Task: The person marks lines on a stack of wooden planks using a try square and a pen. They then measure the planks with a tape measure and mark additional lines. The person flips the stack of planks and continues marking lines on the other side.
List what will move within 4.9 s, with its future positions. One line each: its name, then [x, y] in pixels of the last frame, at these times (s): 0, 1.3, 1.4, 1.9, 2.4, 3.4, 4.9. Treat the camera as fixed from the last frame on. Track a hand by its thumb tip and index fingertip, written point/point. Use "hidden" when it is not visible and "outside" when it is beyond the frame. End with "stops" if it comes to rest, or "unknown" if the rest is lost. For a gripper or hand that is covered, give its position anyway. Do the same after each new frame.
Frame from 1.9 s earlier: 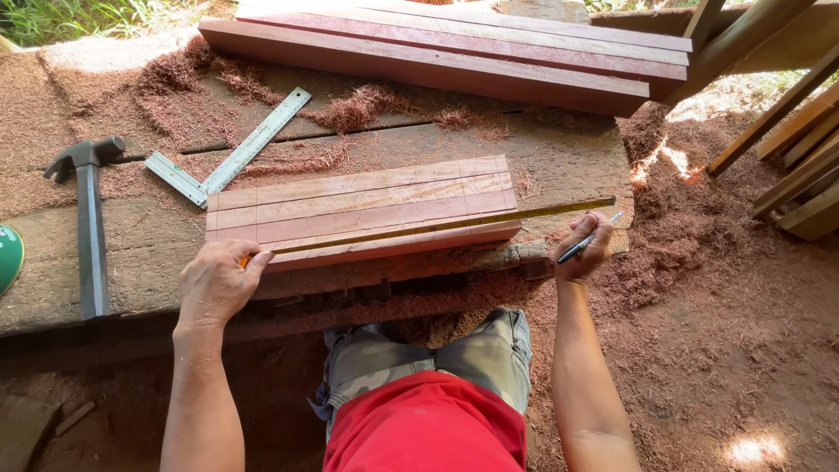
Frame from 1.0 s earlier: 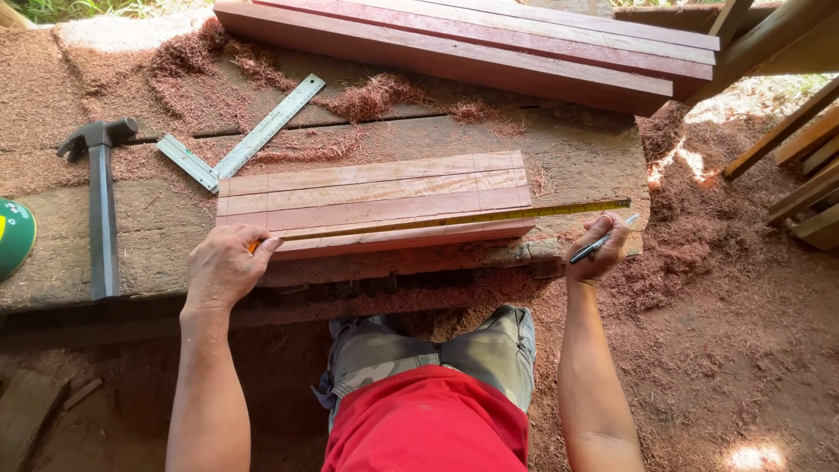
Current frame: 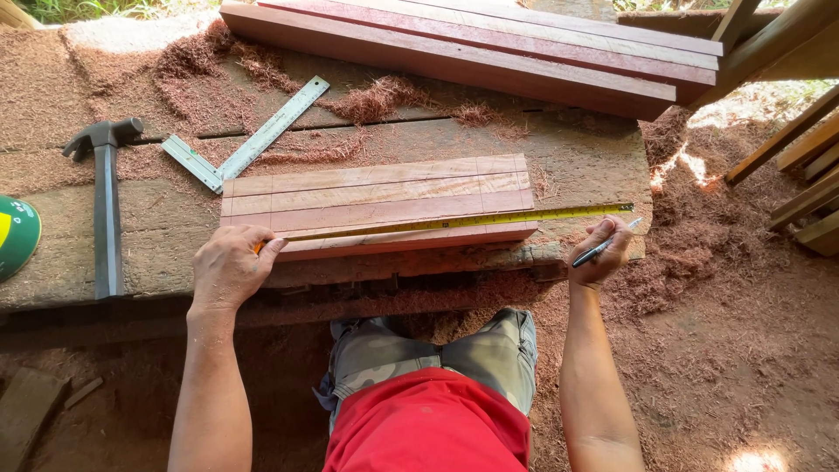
orange and black tape measure: [258, 246] [258, 246] [258, 245] [311, 318] [405, 340] hidden [191, 244]
black and silver pen: [604, 245] [604, 246] [604, 247] [651, 277] [496, 336] [564, 309] [579, 357]
left hand: [284, 240]/[272, 239] [284, 239]/[271, 239] [282, 239]/[272, 238] [317, 313]/[312, 314] [428, 349]/[403, 304] [191, 263]/[197, 264] [392, 264]/[409, 161]
right hand: [613, 219]/[607, 217] [614, 220]/[607, 218] [615, 220]/[606, 220] [648, 241]/[643, 228] [467, 333]/[463, 324] [545, 293]/[541, 284] [566, 338]/[569, 326]

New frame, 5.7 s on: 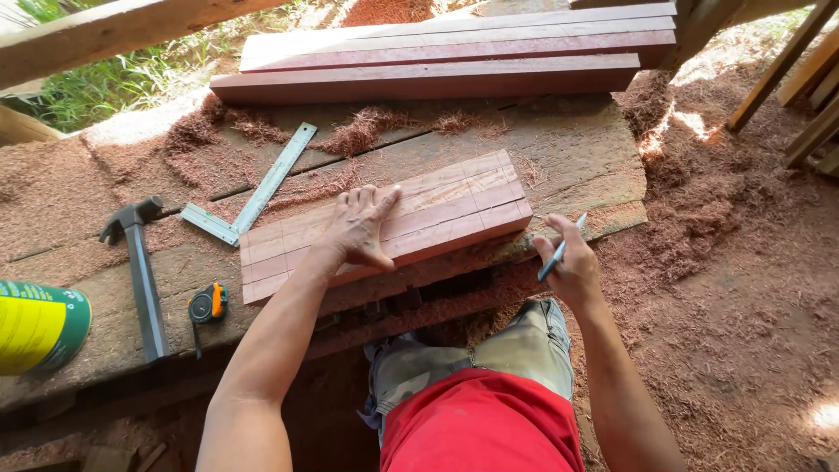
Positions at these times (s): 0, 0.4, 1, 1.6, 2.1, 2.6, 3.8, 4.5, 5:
black and silver pen: [561, 249] [536, 231] [559, 208] [547, 225] [549, 233] [547, 230] [552, 248] [551, 249] [549, 254]
stack of short wooden planks: [387, 224] [384, 232] [381, 256] [376, 263] [375, 265] [371, 246] [390, 233] stops
left hand: [386, 270]/[395, 187] [391, 283]/[394, 192] [407, 293]/[406, 241] [399, 287]/[409, 271] [397, 286]/[406, 273] [402, 275]/[399, 249] [245, 283]/[241, 271] [251, 285]/[244, 277] [250, 287]/[243, 278]
right hand: [538, 239]/[551, 219] [516, 219]/[532, 194] [543, 203]/[554, 176] [538, 235]/[531, 197] [542, 243]/[537, 206] [536, 234]/[533, 192] [534, 229]/[536, 225] [534, 229]/[535, 226] [540, 230]/[542, 225]

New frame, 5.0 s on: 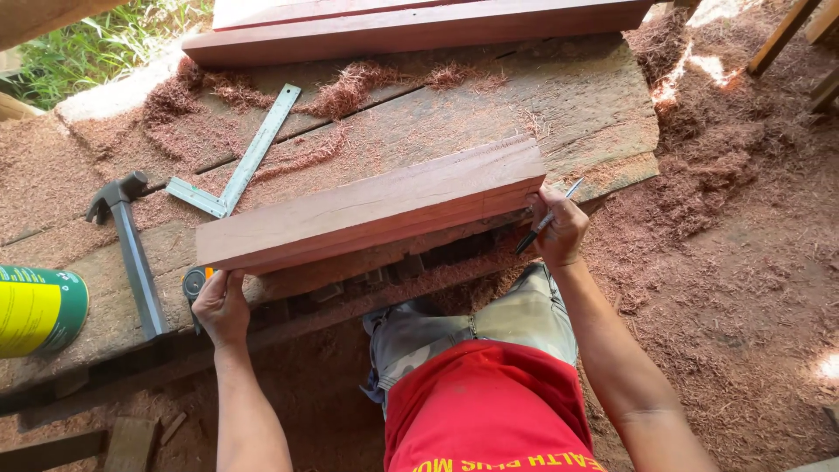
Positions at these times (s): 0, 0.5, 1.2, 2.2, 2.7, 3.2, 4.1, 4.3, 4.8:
black and silver pen: [548, 219] [560, 211] [558, 215] [572, 211] hidden hidden [583, 278] [528, 277] [513, 239]
metal try square: [248, 164] [248, 164] [248, 164] [248, 164] [248, 164] [251, 176] [220, 65] [441, 155] [465, 143]
left hand: [238, 268]/[231, 259] [229, 265]/[215, 252] [223, 265]/[215, 252] [294, 287]/[298, 269] [166, 287]/[158, 287] [216, 212]/[219, 200] [272, 183]/[253, 147] [449, 266]/[449, 224] [476, 225]/[447, 139]
right hand: [538, 194]/[539, 188] [537, 193]/[542, 178] [540, 191]/[546, 190] [554, 194]/[551, 171] [621, 166]/[596, 175] unknown

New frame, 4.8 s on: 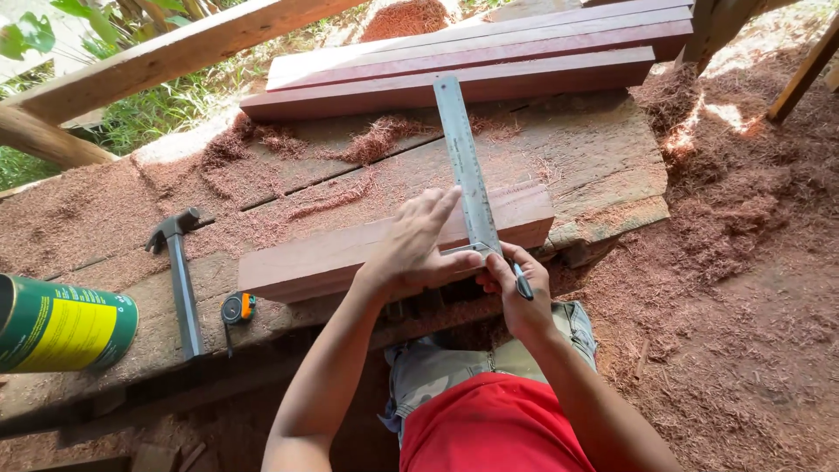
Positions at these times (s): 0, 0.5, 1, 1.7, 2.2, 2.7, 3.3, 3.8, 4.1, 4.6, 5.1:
black and silver pen: [519, 278] [518, 275] [519, 274] [521, 276] [537, 296] [616, 258] [523, 180] [517, 187] [526, 182] [526, 245] [521, 246]
left hand: [479, 263]/[452, 187] [465, 272]/[480, 207] [468, 269]/[479, 208] [464, 272]/[479, 209] stops
right hand: [492, 256]/[486, 244] [491, 249]/[486, 240] [492, 249]/[486, 238] [492, 250]/[486, 239] [520, 266]/[505, 253] [594, 236]/[596, 230] [502, 188]/[502, 186] [496, 191]/[498, 187] [505, 187]/[505, 183] [502, 254]/[494, 249] [489, 256]/[479, 246]

